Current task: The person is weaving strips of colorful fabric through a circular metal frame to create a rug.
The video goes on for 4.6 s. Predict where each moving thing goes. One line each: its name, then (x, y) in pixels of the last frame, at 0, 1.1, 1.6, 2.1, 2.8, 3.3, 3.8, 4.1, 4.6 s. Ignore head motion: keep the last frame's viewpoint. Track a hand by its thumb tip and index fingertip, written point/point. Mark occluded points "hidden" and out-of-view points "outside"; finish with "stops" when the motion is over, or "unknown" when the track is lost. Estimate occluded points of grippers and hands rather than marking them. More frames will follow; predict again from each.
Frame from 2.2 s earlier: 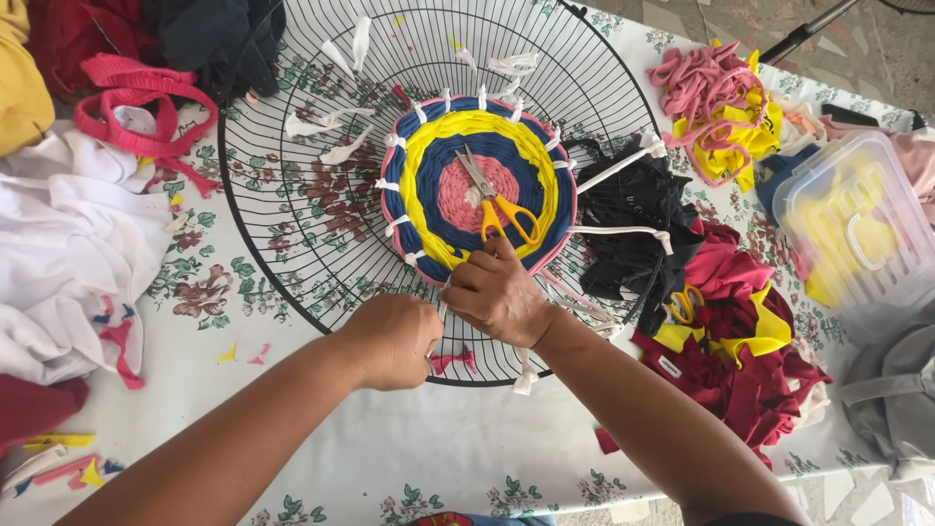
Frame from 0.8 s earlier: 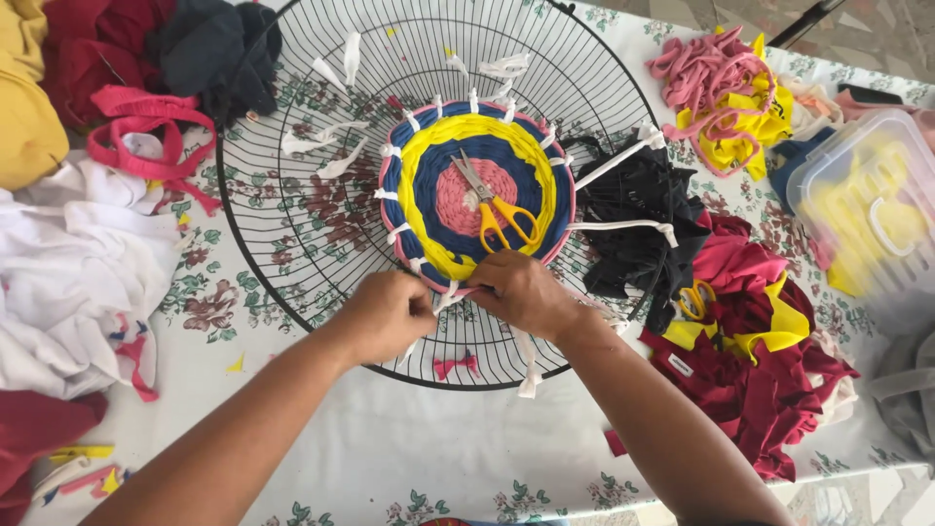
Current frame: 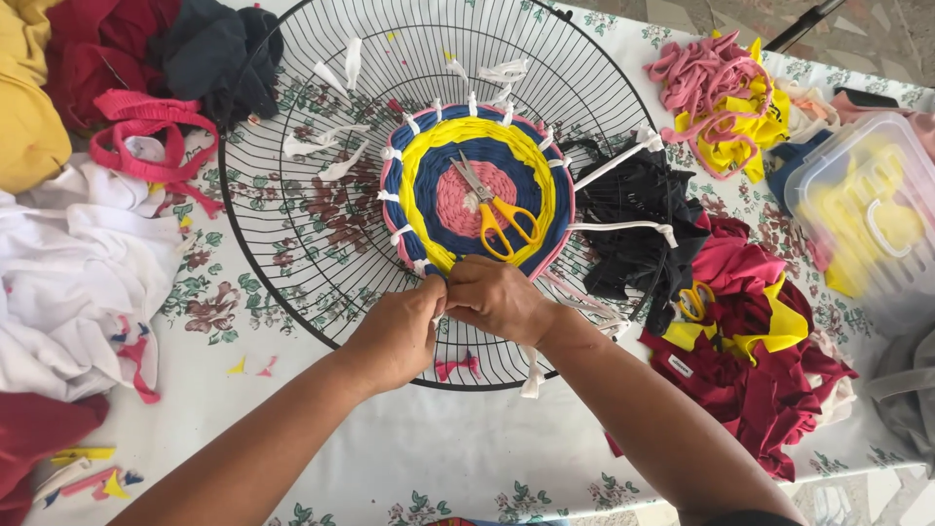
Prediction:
yellow-handled scissors: (491, 206) (491, 211) (491, 261) (527, 315) (490, 313) (493, 315) (488, 300) (511, 216) (511, 214)
white fabric strip: (438, 313) (431, 326) (419, 327) (427, 299) (440, 296) (439, 301) (428, 297) (283, 176) (283, 176)
left hand: (424, 324)/(434, 318) (413, 238)/(400, 227) (431, 309)/(426, 306) (418, 303)/(426, 307) (430, 301)/(419, 326) (428, 304)/(427, 321) (413, 303)/(426, 304) (362, 245)/(365, 196) (388, 258)/(417, 231)
right hand: (440, 308)/(442, 307) (508, 254)/(507, 214) (518, 290)/(495, 239) (541, 329)/(534, 341) (497, 321)/(482, 332) (497, 335)/(477, 329) (488, 323)/(480, 323) (528, 252)/(522, 210) (515, 249)/(526, 212)

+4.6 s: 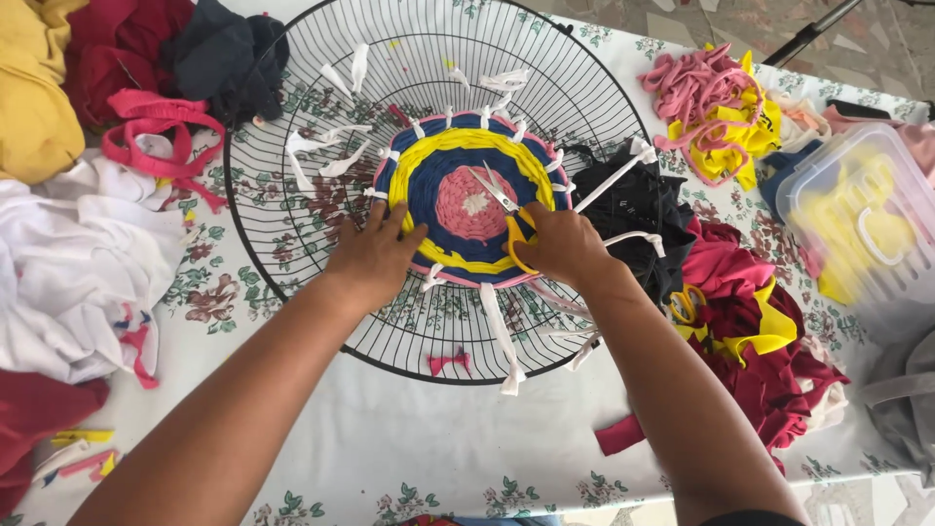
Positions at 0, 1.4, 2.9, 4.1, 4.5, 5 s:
yellow-handled scissors: (514, 215) (477, 218) stops
white fabric strip: (501, 335) (429, 316) (423, 321) (426, 318) stops
left hand: (394, 257)/(422, 231) (396, 365)/(392, 363) (386, 358)/(414, 288) (389, 345)/(406, 310) (390, 351)/(407, 306) (404, 353)/(425, 297)
right hand: (518, 249)/(529, 213) (428, 354)/(433, 346) (432, 364)/(427, 355) (433, 372)/(423, 351) (418, 370)/(410, 359) (456, 323)/(445, 304)

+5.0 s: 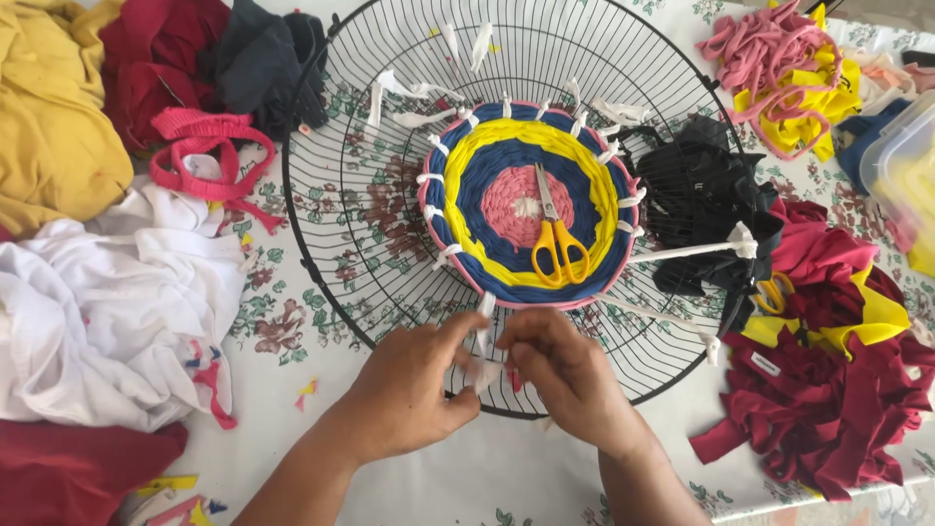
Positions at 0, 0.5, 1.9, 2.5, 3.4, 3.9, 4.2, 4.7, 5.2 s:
round woven fabric rug: (527, 206) (519, 219) (511, 213) (506, 207) (515, 211) stops
white fabric strip: (484, 339) (457, 350) (458, 343) (456, 344) (465, 341) stops
left hand: (466, 392)/(483, 325) (483, 321)/(483, 315) (459, 306)/(464, 296) (458, 270)/(453, 276) (470, 288)/(437, 268) (468, 280)/(429, 266) (463, 284)/(421, 270) (463, 272)/(419, 265) (458, 291)/(422, 268)
right hand: (522, 354)/(509, 334) (476, 413)/(446, 395) (498, 288)/(485, 278) (493, 291)/(473, 279) (485, 284)/(482, 276) (490, 286)/(479, 274) (489, 286)/(477, 259) (485, 295)/(476, 292) (484, 284)/(476, 280)

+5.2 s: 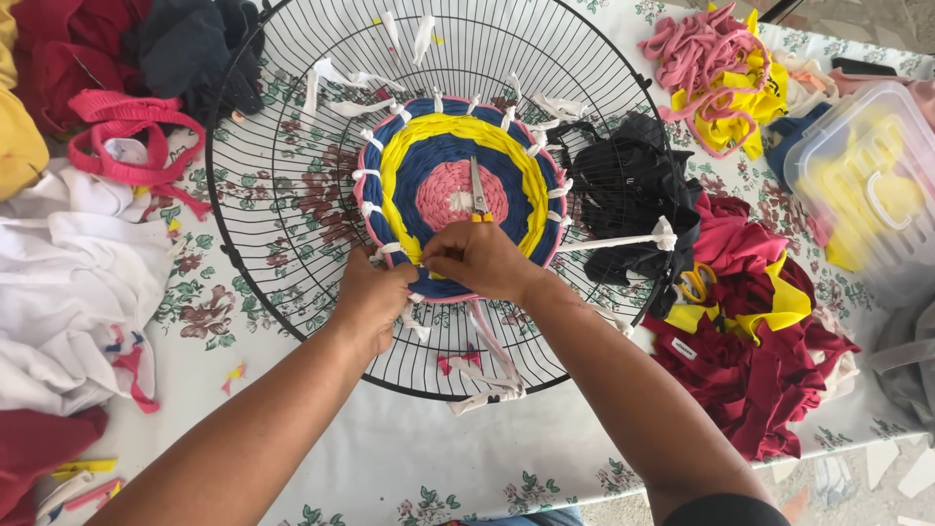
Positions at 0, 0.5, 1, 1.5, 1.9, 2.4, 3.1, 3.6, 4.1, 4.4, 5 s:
white fabric strip: (415, 321) (415, 322) (412, 321) (422, 296) (439, 270) (436, 276) (423, 268) (421, 277) (443, 265) (445, 298) (412, 324)
left hand: (410, 274)/(376, 251) (416, 271)/(376, 249) (416, 271)/(376, 246) (416, 275)/(380, 249) (414, 280)/(378, 251) (415, 281)/(377, 253) (417, 286)/(378, 261) (422, 299)/(405, 282) (424, 278)/(422, 274) (427, 281)/(418, 292) (424, 299)/(421, 283)
right hand: (434, 267)/(427, 263) (427, 274)/(420, 266) (425, 268)/(421, 260) (436, 269)/(422, 270) (451, 273)/(451, 266) (442, 271)/(454, 269) (435, 278)/(426, 267) (438, 280)/(429, 263) (465, 265)/(449, 252) (466, 289)/(445, 270) (442, 339)/(431, 328)

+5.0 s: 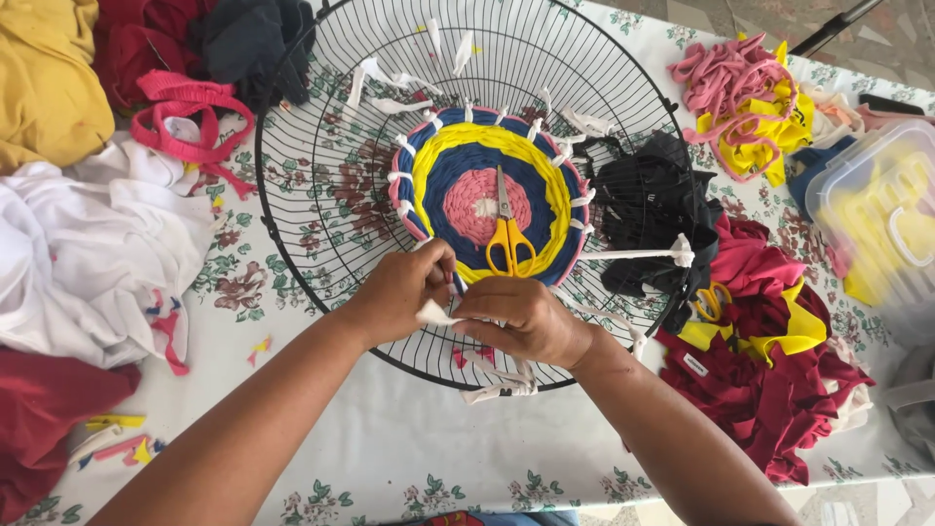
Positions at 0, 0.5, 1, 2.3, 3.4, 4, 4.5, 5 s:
white fabric strip: (437, 313) (453, 297) (451, 298) (438, 297) (454, 290) (456, 300) (459, 288) (446, 312)
left hand: (449, 291)/(447, 276) (441, 294)/(450, 275) (446, 298)/(447, 289) (425, 310)/(425, 312) (438, 293)/(438, 295) (440, 309)/(449, 310) (441, 295)/(460, 285) (417, 332)/(418, 344)
right hand: (465, 327)/(456, 316) (463, 305)/(459, 297) (459, 298)/(455, 293) (459, 300)/(430, 279) (472, 305)/(464, 271) (476, 291)/(463, 282) (479, 297)/(470, 273) (464, 292)/(456, 281)

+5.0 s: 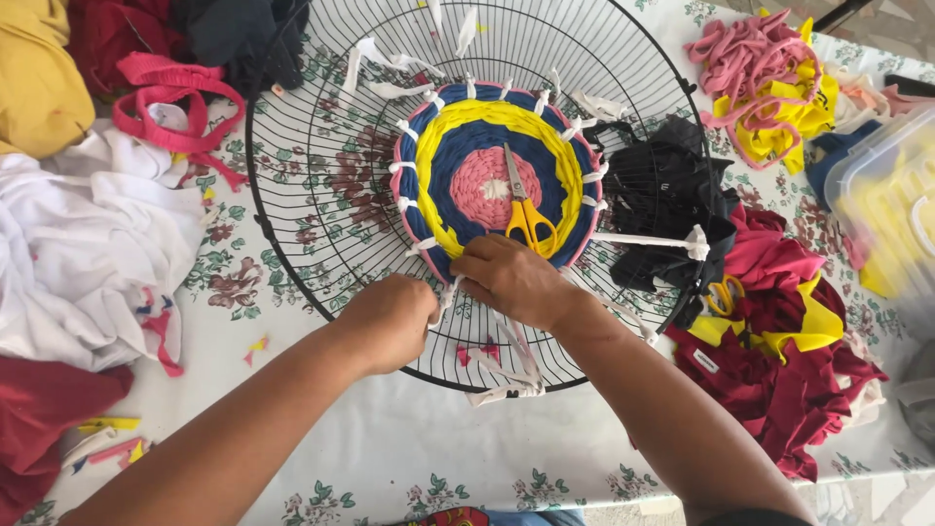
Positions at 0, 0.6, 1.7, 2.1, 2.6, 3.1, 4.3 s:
white fabric strip: (444, 302) (432, 314) (444, 292) (432, 302) (433, 305) (435, 304) (441, 275)
left hand: (415, 323)/(416, 335) (408, 327)/(413, 339) (425, 299)/(412, 303) (413, 303)/(409, 310) (411, 310)/(406, 321) (407, 310)/(406, 313) (428, 297)/(419, 286)
right hand: (463, 282)/(454, 271) (443, 298)/(442, 297) (438, 299)/(437, 290) (432, 297)/(442, 296) (432, 299)/(442, 299) (437, 311)/(432, 295) (530, 232)/(527, 211)

